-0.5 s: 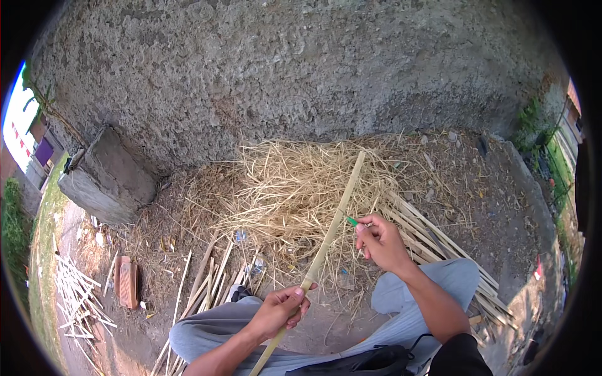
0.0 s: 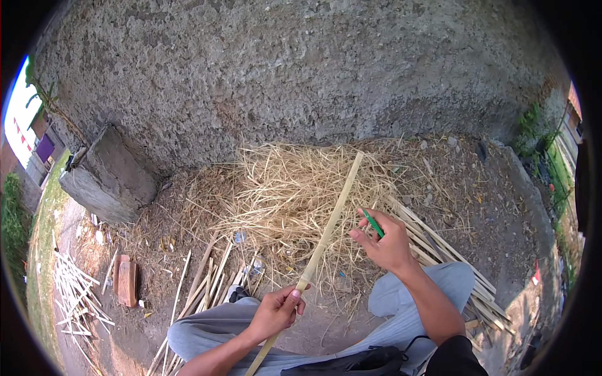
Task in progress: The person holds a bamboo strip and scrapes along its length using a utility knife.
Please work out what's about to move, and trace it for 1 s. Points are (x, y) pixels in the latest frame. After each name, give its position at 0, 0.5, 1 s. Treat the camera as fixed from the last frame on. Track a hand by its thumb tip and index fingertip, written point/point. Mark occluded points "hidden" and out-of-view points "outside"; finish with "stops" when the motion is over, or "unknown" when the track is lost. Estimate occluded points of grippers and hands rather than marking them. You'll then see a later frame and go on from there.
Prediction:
long bamboo strip: (305, 280) (172, 245) (413, 131)
green utility knife: (373, 225) (349, 269) (382, 246)
left hand: (299, 292)/(311, 291) (259, 263)/(266, 258) (341, 272)/(342, 268)
right hand: (356, 229)/(361, 215) (359, 260)/(346, 249) (364, 238)/(366, 238)

